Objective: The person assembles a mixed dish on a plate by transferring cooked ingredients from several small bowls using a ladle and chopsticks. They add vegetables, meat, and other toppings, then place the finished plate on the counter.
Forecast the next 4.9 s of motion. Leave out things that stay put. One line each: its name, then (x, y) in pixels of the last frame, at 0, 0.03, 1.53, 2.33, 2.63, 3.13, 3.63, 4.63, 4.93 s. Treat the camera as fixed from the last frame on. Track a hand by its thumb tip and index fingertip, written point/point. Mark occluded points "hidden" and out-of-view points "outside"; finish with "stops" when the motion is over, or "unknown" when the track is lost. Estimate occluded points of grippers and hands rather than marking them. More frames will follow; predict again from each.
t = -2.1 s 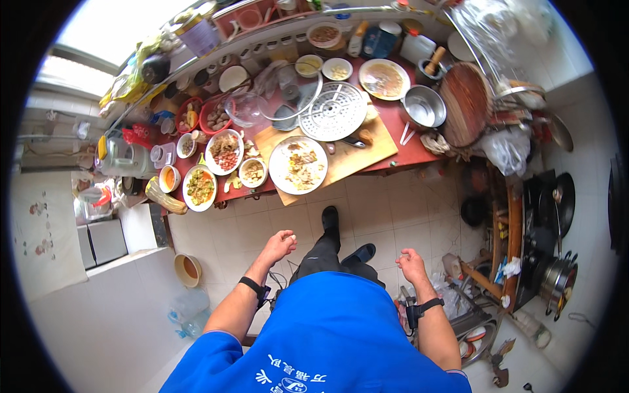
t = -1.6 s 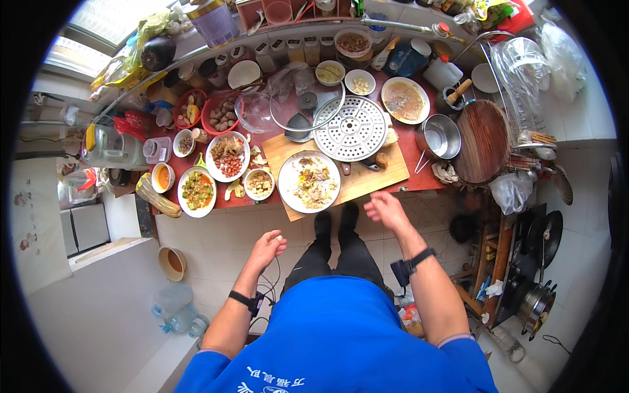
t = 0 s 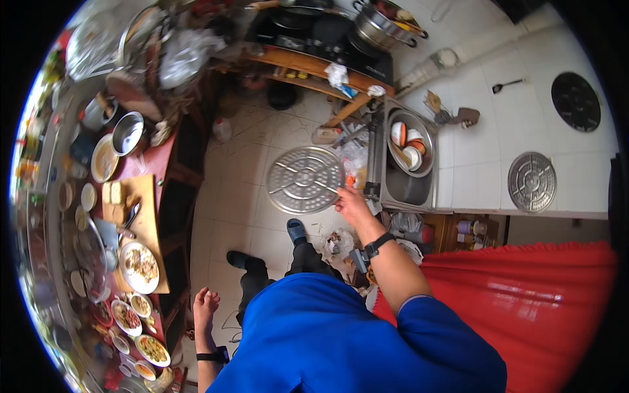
perforated metal steamer tray: (306, 180) (320, 180) (402, 148) stops
cleaver with wooden handle: (116, 240) (116, 240) (116, 240) (116, 240) (116, 240) (96, 238) (100, 243) (96, 193) (191, 136)
left hand: (208, 292)/(207, 288) (213, 289)/(211, 286) (198, 290)/(198, 288) (174, 267)/(174, 268) (143, 232)/(138, 239) (142, 232)/(142, 238) (154, 269)/(153, 264) (181, 288)/(182, 286) (206, 266)/(206, 263)
right hand: (336, 187)/(335, 187) (349, 189)/(348, 189) (228, 171)/(228, 171) (148, 216)/(142, 215) (148, 214)/(142, 212) (133, 230)/(138, 224) (138, 233)/(137, 221) (151, 193)/(151, 180) (250, 161)/(253, 151)

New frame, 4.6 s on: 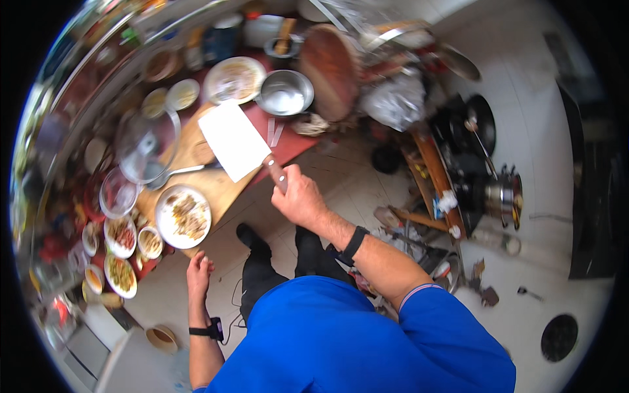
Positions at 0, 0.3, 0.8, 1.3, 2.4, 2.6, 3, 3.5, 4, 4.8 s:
cleaver with wooden handle: (242, 147) (349, 189) hidden hidden hidden hidden hidden hidden hidden hidden
white plate with yellow cartoon print: (183, 216) (183, 216) (183, 216) (183, 216) (183, 216) (183, 216) (183, 216) (194, 212) (201, 209) (198, 207)
left hand: (205, 259)/(204, 253) (247, 262)/(245, 256) (262, 274)/(258, 273) (281, 271)/(275, 269) (192, 271)/(193, 265) (185, 265)/(186, 261) (183, 252)/(185, 251) (196, 240)/(199, 238) (197, 237)/(197, 238) (196, 253)/(198, 249)
right hand: (278, 188)/(286, 173) (372, 238)/(377, 229) (414, 164)/(413, 168) (402, 156)/(399, 160) (269, 220)/(271, 210) (249, 207)/(250, 194) (237, 209)/(240, 199) (230, 207)/(232, 201) (237, 201)/(236, 202) (214, 167)/(211, 163)

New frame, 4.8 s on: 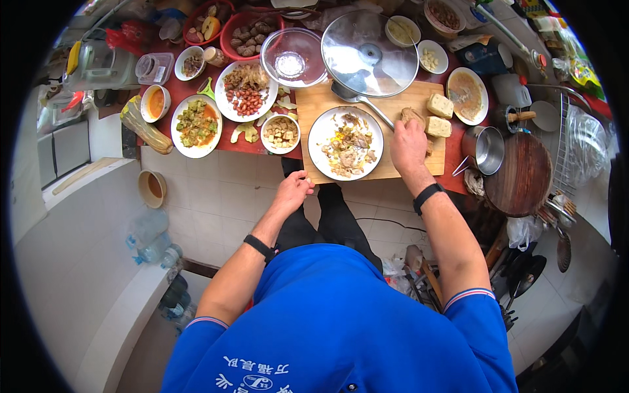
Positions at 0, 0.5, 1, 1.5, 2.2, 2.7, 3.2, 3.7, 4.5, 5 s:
metal spatula with black handle: (379, 113) (379, 113) (388, 123) (400, 169) (356, 163) (348, 152) (370, 152) (353, 173) (360, 166) (378, 189)
white plate with yellow cartoon print: (346, 143) (346, 143) (346, 141) (342, 129) stops
white plate of green vegetables: (197, 126) (197, 126) (197, 126) (197, 126) (197, 126) (197, 126) (197, 126) (197, 126) (200, 125) (201, 150)
left hand: (308, 179)/(306, 173) (323, 169)/(322, 172) (319, 165)/(319, 166) (317, 153)/(319, 157) (320, 155)/(324, 161) (316, 152)/(321, 161) (318, 153)/(322, 162) (306, 171)/(310, 175) (209, 151)/(216, 146) (204, 180)/(209, 172)
right hand: (399, 135)/(400, 129) (396, 127)/(397, 124) (411, 146)/(413, 139) (411, 208)/(410, 213) (363, 186)/(355, 194) (352, 175)/(344, 183) (376, 177)/(367, 186) (367, 195)/(359, 204) (373, 197)/(365, 204) (384, 220)/(381, 226)

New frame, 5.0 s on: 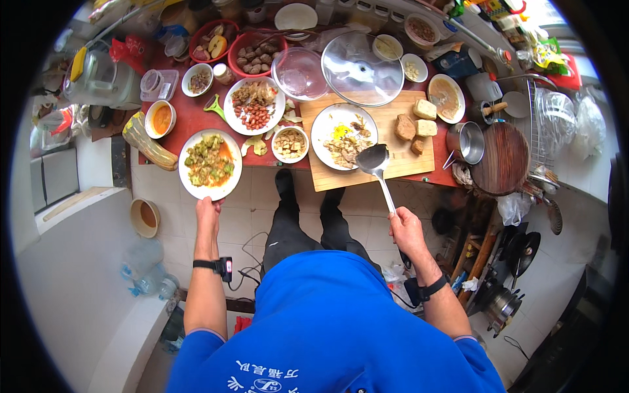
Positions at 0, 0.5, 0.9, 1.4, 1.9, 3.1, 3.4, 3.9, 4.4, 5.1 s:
metal spatula with black handle: (383, 185) (411, 192) (434, 202) (435, 207) (426, 210) (428, 207) (420, 184) (417, 184) (412, 181) (423, 184)
white plate of green vegetables: (210, 164) (302, 181) (378, 182) (389, 176) (392, 163) (398, 154) stops
left hand: (210, 197)/(214, 189) (274, 212)/(279, 206) (338, 200)/(342, 198) (357, 191)/(357, 190) (364, 179)/(364, 180) (317, 168)/(323, 173) (361, 182)/(362, 186) (373, 174)/(378, 183) stops
right hand: (391, 213)/(389, 220) (417, 219)/(416, 221) (434, 228)/(433, 232) (435, 238)/(433, 242) (428, 240)/(426, 243) (432, 236)/(431, 239) (420, 210)/(419, 217) (417, 203)/(411, 208) (416, 200)/(411, 205) (427, 202)/(426, 212)

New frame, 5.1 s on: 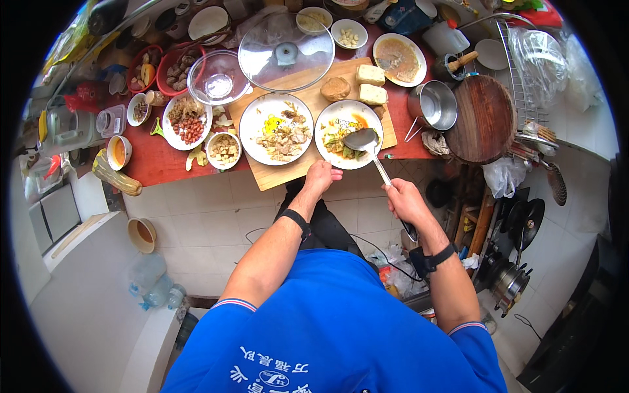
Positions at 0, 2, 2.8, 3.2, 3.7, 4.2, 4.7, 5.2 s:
metal spatula with black handle: (377, 164) (372, 177) (389, 170) (376, 171) (348, 191) (353, 170) (360, 158) (369, 149)
white plate with yellow cartoon print: (276, 129) (283, 129) (269, 136) (281, 135) (283, 144) (300, 132) (309, 131) (306, 128)
left hand: (328, 159)/(334, 167) (243, 117)/(244, 115) (232, 133)/(232, 127) (244, 145)/(240, 135) (253, 162)/(246, 152) (275, 154)/(265, 143) (294, 143)/(279, 130) (293, 137)/(277, 127)
right hand: (385, 185)/(386, 196) (380, 213)/(374, 212) (400, 206)/(395, 206) (401, 210)/(397, 207) (379, 218)/(382, 214) (389, 189)/(389, 184) (393, 174)/(393, 171) (404, 169)/(398, 162)

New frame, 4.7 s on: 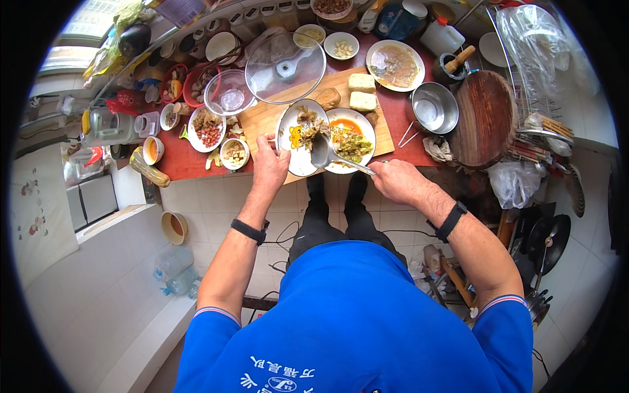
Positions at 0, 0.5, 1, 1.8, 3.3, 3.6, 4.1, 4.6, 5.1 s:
metal spatula with black handle: (344, 161) (351, 152) (332, 140) (327, 139) (322, 151) (343, 143) (351, 146) (333, 157) (332, 159)
white plate with yellow cartoon print: (302, 138) (299, 135) (296, 138) (302, 141) (305, 147) (300, 150) (294, 141) (295, 132) (297, 130)
left hand: (285, 147)/(273, 137) (283, 142)/(271, 134) (277, 146)/(268, 134) (280, 148)/(271, 134) (279, 153)/(272, 137) (277, 155)/(270, 139) (272, 147)/(263, 133) (274, 142)/(264, 127) (275, 139)/(264, 124)
right hand: (377, 177)/(379, 174) (385, 171)/(382, 165) (370, 150)/(371, 147) (374, 157)/(374, 152) (370, 164)/(366, 159) (380, 153)/(380, 152) (391, 159)/(392, 157) (373, 169)/(372, 166) (375, 174)/(378, 173)

